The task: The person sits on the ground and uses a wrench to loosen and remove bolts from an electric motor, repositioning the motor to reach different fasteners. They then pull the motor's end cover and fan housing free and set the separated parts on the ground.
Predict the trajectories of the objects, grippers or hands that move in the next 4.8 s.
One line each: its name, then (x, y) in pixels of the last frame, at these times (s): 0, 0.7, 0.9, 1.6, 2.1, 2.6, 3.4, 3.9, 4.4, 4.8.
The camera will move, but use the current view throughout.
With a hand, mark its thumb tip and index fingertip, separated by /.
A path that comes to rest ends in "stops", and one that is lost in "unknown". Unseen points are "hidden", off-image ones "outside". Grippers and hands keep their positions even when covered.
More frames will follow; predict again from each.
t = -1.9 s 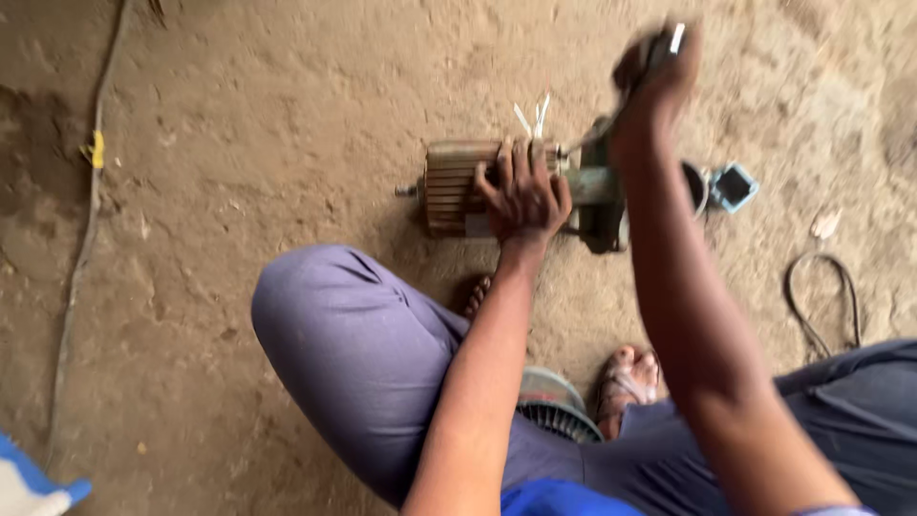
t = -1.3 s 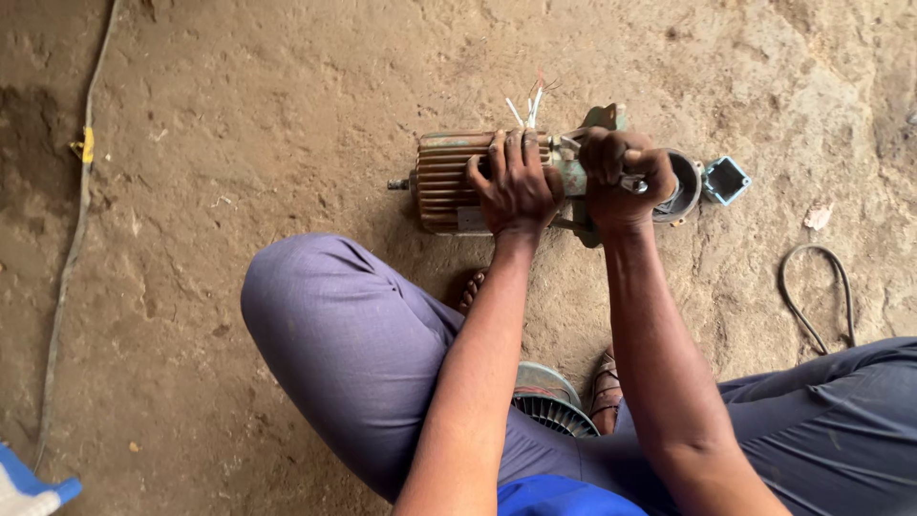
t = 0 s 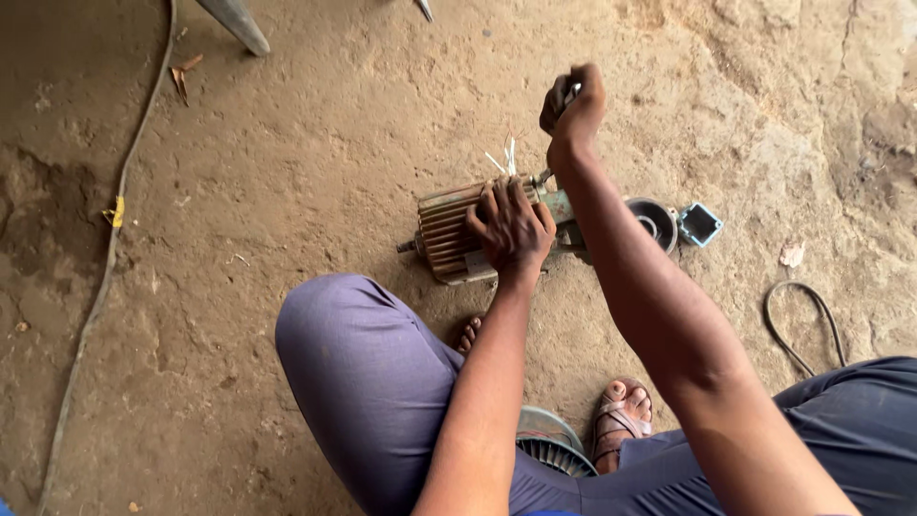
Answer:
silver ring wrench: (562, 126) (669, 24) (647, 148) (569, 272) (575, 261) (574, 291) (578, 286) (571, 290) (564, 279) (566, 312)
left hand: (538, 201)/(512, 181) (531, 195)/(511, 175) (523, 185)/(505, 173) (505, 177)/(495, 173) (510, 180)/(499, 179) (516, 177)/(504, 174) (517, 182)/(505, 180) stops
right hand: (583, 60)/(575, 96) (713, 83)/(654, 79) (645, 160)/(626, 170) (566, 273)/(574, 276) (564, 258)/(573, 269) (566, 257)/(574, 270) (563, 251)/(573, 266) (559, 250)/(560, 265) (557, 234)/(559, 254) (547, 265)/(553, 281)

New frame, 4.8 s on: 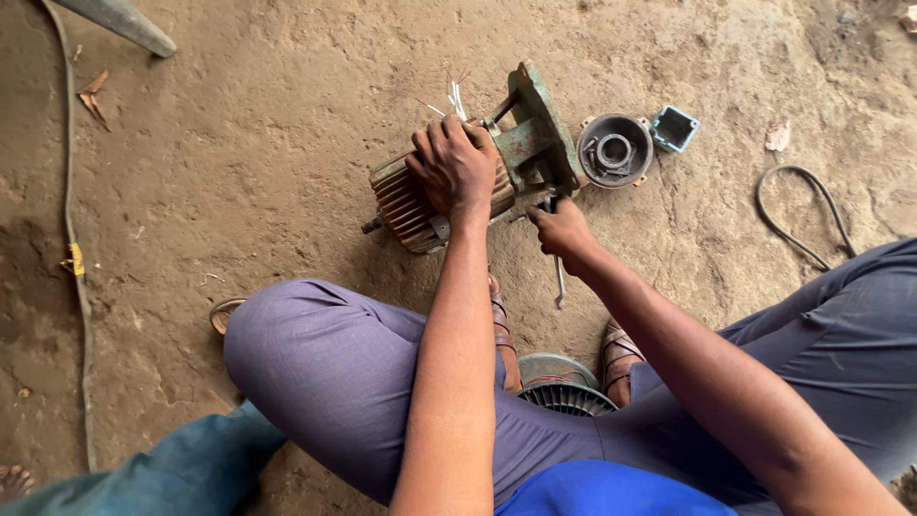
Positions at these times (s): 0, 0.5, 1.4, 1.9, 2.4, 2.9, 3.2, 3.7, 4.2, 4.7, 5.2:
silver ring wrench: (556, 252) (598, 194) (540, 219) (538, 237) (537, 234) (549, 258) (538, 235) (553, 241) (563, 239) (562, 217) (570, 217)
left hand: (467, 128)/(457, 132) (478, 122)/(460, 124) (475, 130)/(455, 134) (487, 133)/(458, 134) (488, 130)/(458, 137) (484, 129)/(454, 127) (485, 131)/(457, 134) (483, 129)/(463, 129) (485, 132)/(461, 127) (495, 129)/(478, 143) (480, 128)/(468, 135)
right hand: (527, 209)/(536, 224) (577, 176)/(581, 172) (535, 218)/(542, 227) (539, 214)/(542, 228) (532, 232)/(537, 233) (538, 228)/(545, 233) (535, 233)/(538, 226) (538, 297)/(560, 269) (552, 259)/(561, 247) (562, 213)/(573, 227) (565, 222)/(568, 247)

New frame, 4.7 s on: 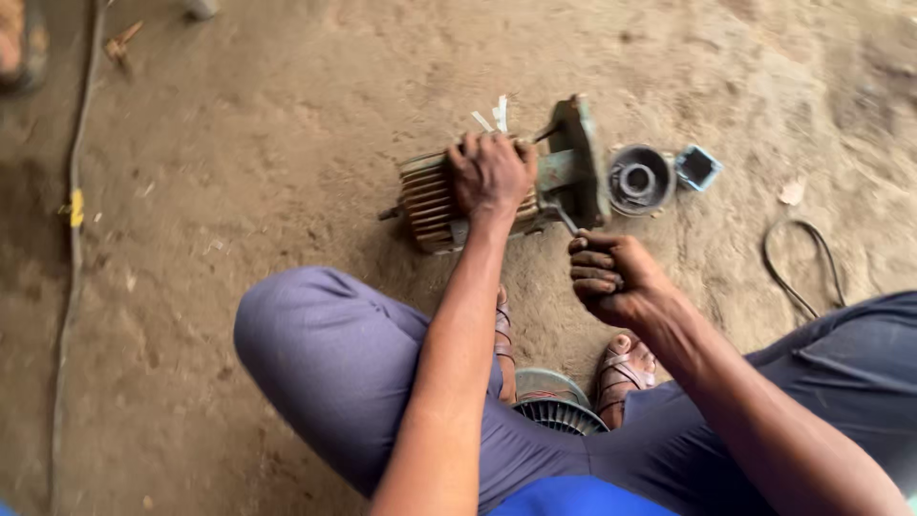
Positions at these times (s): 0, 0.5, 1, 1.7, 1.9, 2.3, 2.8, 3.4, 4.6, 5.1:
ribbed electric motor with green flange: (490, 189) (483, 187) (480, 187) (483, 185) (487, 185) (486, 186) (469, 192) (470, 189) (476, 196) (476, 197)
silver ring wrench: (579, 236) (587, 239) (563, 245) (564, 249) (570, 246) (571, 252) (538, 260) (490, 280) hidden hidden
left hand: (523, 141)/(503, 152) (508, 138)/(494, 143) (502, 138)/(494, 148) (504, 137)/(496, 149) (513, 135)/(503, 148) (514, 144)/(502, 150) (488, 148)/(485, 153) (484, 141)/(482, 144) (543, 184)/(521, 138) (559, 188)/(527, 145)
right hand: (579, 234)/(589, 248) (580, 242)/(579, 267) (552, 247)/(560, 268) (540, 272)/(568, 267) (546, 288)/(576, 261) (554, 262)/(576, 280) (535, 264)/(535, 290) (492, 294)/(499, 302) (530, 163)/(564, 177) (528, 99)/(544, 123)

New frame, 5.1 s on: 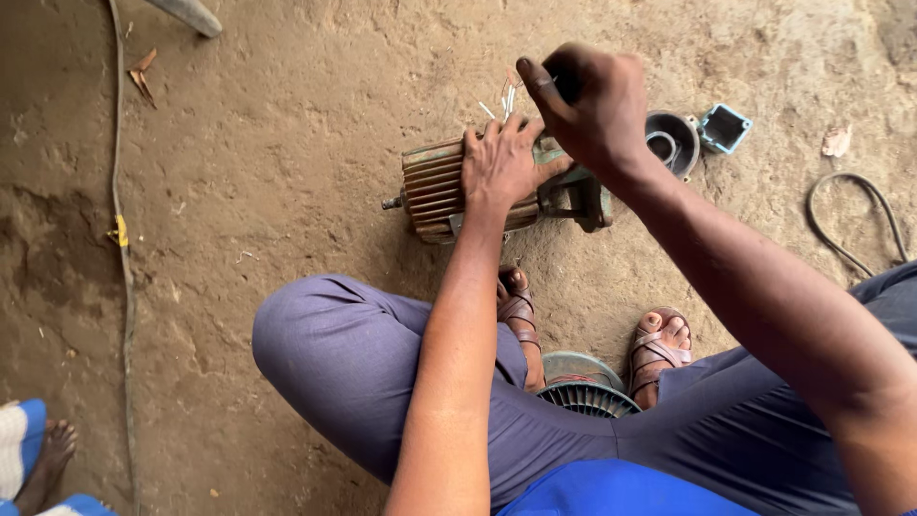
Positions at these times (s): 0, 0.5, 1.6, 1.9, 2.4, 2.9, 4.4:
ribbed electric motor with green flange: (490, 183) (491, 187) (480, 172) (476, 174) (479, 179) (491, 138) (507, 90)
left hand: (575, 166)/(539, 124) (570, 177)/(535, 137) (466, 137)/(475, 116) (510, 135)/(496, 117) (456, 117)/(429, 128) (444, 90)/(419, 121) (508, 69)/(502, 77)
right hand: (530, 78)/(549, 101) (521, 67)/(548, 76) (488, 257)/(500, 258) (539, 244)/(546, 247) (530, 176)/(568, 157) (515, 61)/(523, 36) (638, 121)/(633, 104)

